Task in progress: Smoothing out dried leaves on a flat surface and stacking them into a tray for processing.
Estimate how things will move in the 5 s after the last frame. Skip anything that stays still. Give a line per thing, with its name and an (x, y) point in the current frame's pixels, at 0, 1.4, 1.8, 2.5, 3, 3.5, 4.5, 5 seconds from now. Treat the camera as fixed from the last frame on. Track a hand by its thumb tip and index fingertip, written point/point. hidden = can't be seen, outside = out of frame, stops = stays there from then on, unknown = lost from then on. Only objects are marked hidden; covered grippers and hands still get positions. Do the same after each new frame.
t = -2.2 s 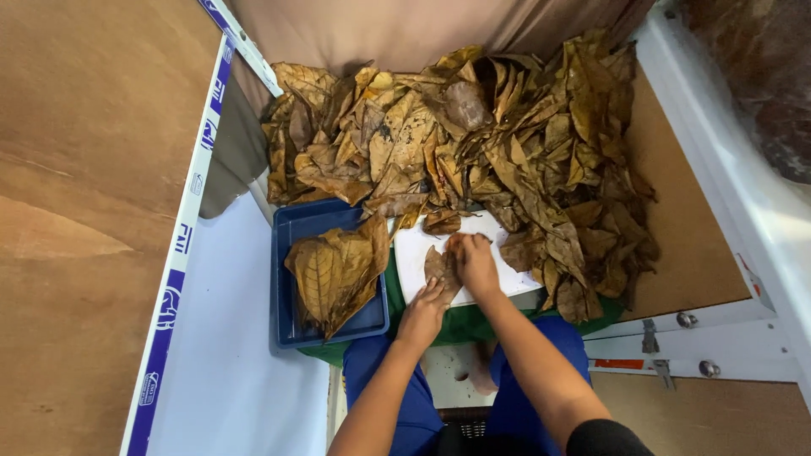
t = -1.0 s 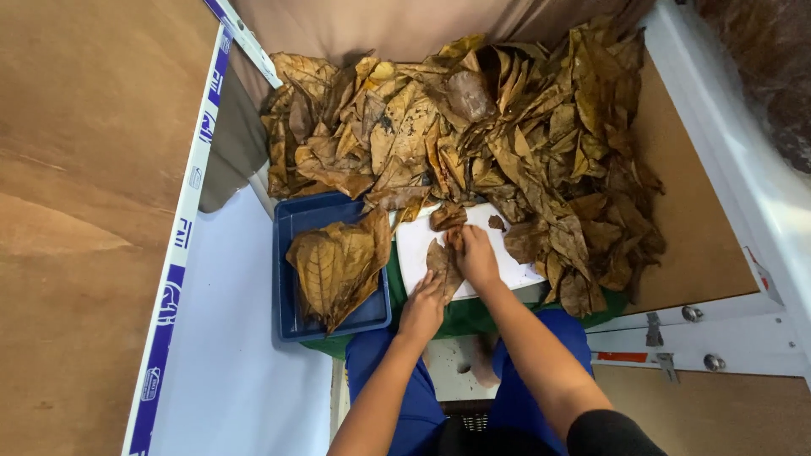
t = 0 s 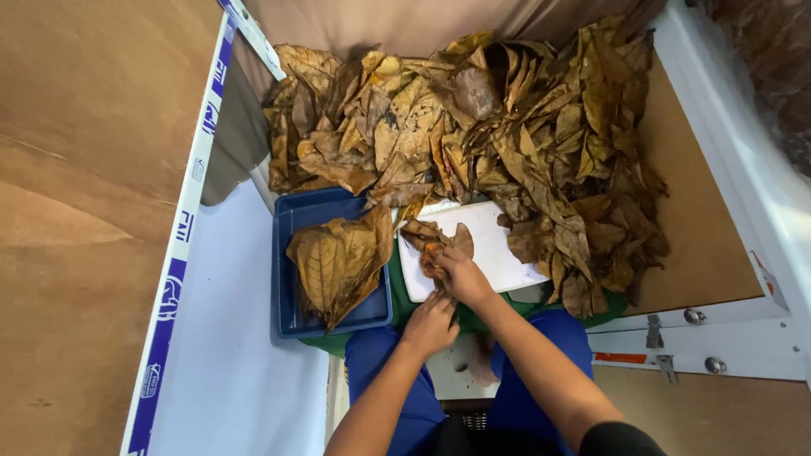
crumpled orange-brown rag: (433, 260) (441, 254) (448, 212) (460, 246) (475, 219) (460, 253) (448, 225) (482, 224)
small crumpled brown leaf scrap: (419, 233) (428, 224) (436, 209) (437, 219) stops
left hand: (457, 322)/(456, 298) (457, 323)/(458, 298) (459, 325)/(462, 297) (458, 324)/(461, 298) (459, 285)/(451, 277) (451, 285)/(441, 273) (440, 292)/(438, 291) (442, 288)/(437, 283)
right hand: (442, 272)/(437, 267) (442, 260)/(441, 257) (446, 217)/(450, 213) (461, 267)/(461, 259) (476, 225)/(482, 212) (463, 266)/(465, 262) (449, 228)/(456, 221) (440, 264)/(426, 252)

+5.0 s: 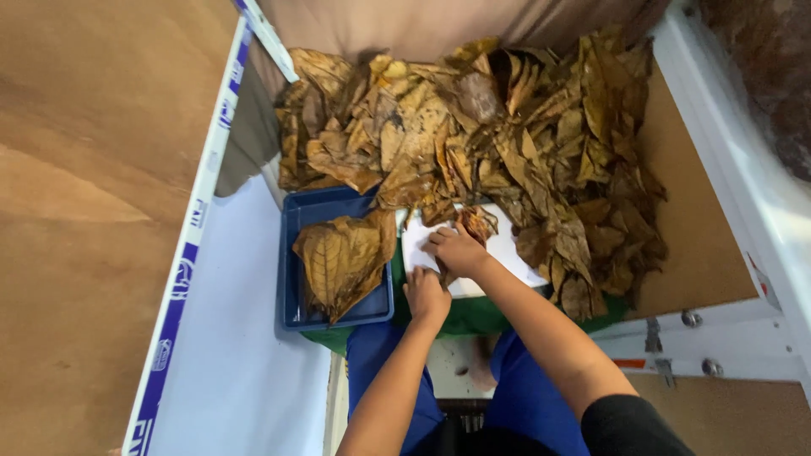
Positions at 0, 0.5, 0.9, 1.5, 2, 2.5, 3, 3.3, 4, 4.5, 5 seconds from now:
crumpled orange-brown rag: (476, 224) (476, 224) (475, 227) (467, 264) (461, 256) (476, 220) (447, 273) (443, 270) (452, 223) (454, 242) (441, 274)
brown leaf with a notched tip: (444, 262) (438, 245) (445, 255) (455, 254) (454, 259) (453, 257) (460, 254) (462, 253) (449, 259) (448, 268) (452, 263)
left hand: (443, 286)/(438, 282) (431, 258)/(439, 258) (449, 305)/(453, 286) (450, 298)/(452, 302) (450, 296)/(453, 298) (451, 298)/(454, 293) (444, 308)/(445, 309) (453, 317)/(448, 321) (450, 308)/(455, 296) (456, 317)/(453, 306) (451, 328)/(445, 326)
right hand: (441, 263)/(429, 250) (453, 244)/(450, 236) (475, 253)/(470, 224) (465, 290)/(467, 267) (465, 275)/(461, 266) (482, 236)/(479, 231) (448, 291)/(451, 284) (452, 286)/(447, 280) (463, 242)/(455, 230) (463, 260)/(463, 256) (444, 286)/(445, 277)

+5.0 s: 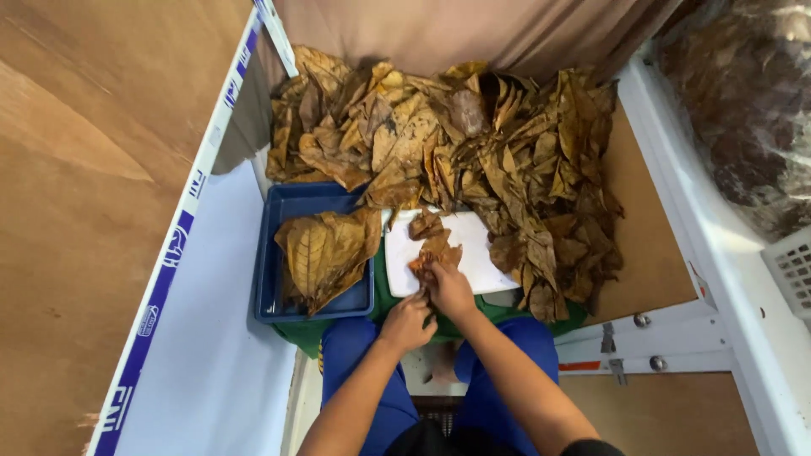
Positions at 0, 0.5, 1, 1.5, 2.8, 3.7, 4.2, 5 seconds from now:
crumpled orange-brown rag: (426, 267) (439, 234) (459, 216) (433, 278) (461, 238) (451, 224) (461, 221) (461, 221)
brown leaf with a notched tip: (438, 256) (430, 262) (435, 252) (438, 254) (437, 254) (433, 258) (436, 257) (427, 268)
left hand: (435, 318)/(428, 317) (435, 310)/(434, 304) (432, 299)/(436, 287) (421, 291)/(424, 285) (440, 293)/(438, 282) (441, 303)/(446, 288) (431, 295)/(435, 286) (420, 301)/(422, 305)
right hand: (427, 281)/(429, 272) (435, 241)/(443, 237) (463, 201)/(477, 206) (431, 291)/(433, 283) (463, 242)/(465, 241) (450, 227)/(457, 225) (448, 288)/(450, 266) (435, 295)/(432, 292)

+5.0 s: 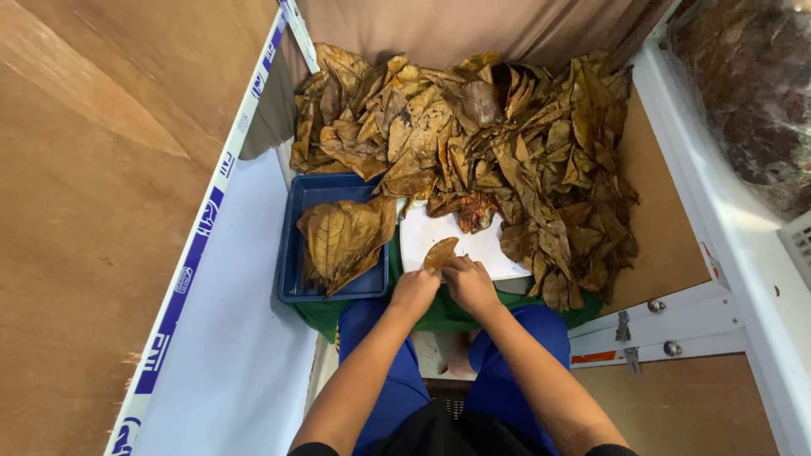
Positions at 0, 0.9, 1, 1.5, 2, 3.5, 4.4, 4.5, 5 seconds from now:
crumpled orange-brown rag: (475, 212) (475, 212) (475, 212) (475, 212) (475, 212) (472, 214) (447, 261) (447, 251) (471, 216)
brown leaf with a notched tip: (440, 256) (333, 221) (334, 223) (329, 231) stops
left hand: (429, 280)/(432, 285) (345, 252)/(339, 237) (360, 250)/(358, 237) (403, 198)/(400, 186) (388, 167)/(387, 164) (450, 259)/(447, 254) (438, 268)/(436, 260) (439, 268)/(436, 260) (443, 263)/(438, 247)
right hand: (444, 276)/(441, 273) (356, 241)/(347, 229) (370, 243)/(364, 229) (426, 213)/(425, 207) (403, 168)/(404, 163) (484, 219)/(480, 206) (453, 257)/(457, 251) (450, 246)/(455, 241) (475, 212)/(478, 203)

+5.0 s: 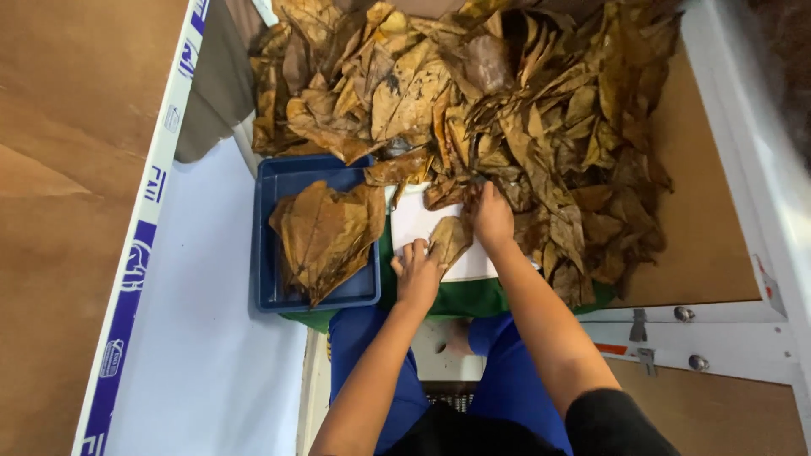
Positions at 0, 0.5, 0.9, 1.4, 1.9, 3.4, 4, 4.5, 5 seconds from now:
crumpled orange-brown rag: (474, 199) (445, 256) (443, 247) (442, 209) (480, 211) (452, 243) (429, 233) (444, 193) (437, 259)
small rounded olive-tan leaf: (447, 242) (453, 244) (453, 239) (444, 248) (463, 251) (454, 255) (452, 253) (451, 253) (462, 250)
left hand: (445, 268)/(439, 249) (434, 277)/(431, 260) (438, 272)/(434, 271) (447, 268)/(436, 251) (439, 280)/(447, 267) (443, 287)/(436, 271) (445, 284)/(422, 246) (444, 284)/(440, 260) (438, 287)/(436, 269)
right hand: (482, 205)/(485, 194) (450, 274)/(451, 270) (451, 262)/(450, 250) (457, 222)/(456, 213) (496, 229)/(501, 222) (470, 262)/(475, 259) (442, 245)/(447, 238) (459, 209)/(465, 205) (456, 281)/(457, 266)

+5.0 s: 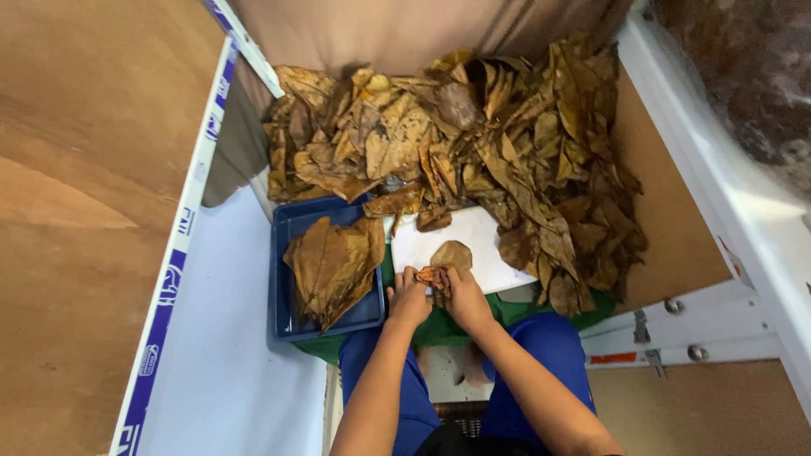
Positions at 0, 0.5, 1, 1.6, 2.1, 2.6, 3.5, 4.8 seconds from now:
crumpled orange-brown rag: (435, 279) (434, 243) (440, 216) (441, 266) (460, 232) (467, 230) (450, 265) (446, 265)
left hand: (431, 298)/(428, 283) (437, 296)/(431, 271) (438, 284)/(429, 268) (443, 290)/(432, 284) (448, 282)/(449, 279) (451, 290)/(460, 275) (457, 314)/(462, 296) (450, 296)/(451, 296)
right hand: (448, 291)/(446, 278) (447, 255)/(447, 246) (459, 233)/(456, 225) (456, 278)/(456, 263) (475, 241)/(475, 234) (478, 248)/(482, 239) (461, 275)/(464, 268) (457, 277)/(460, 272)

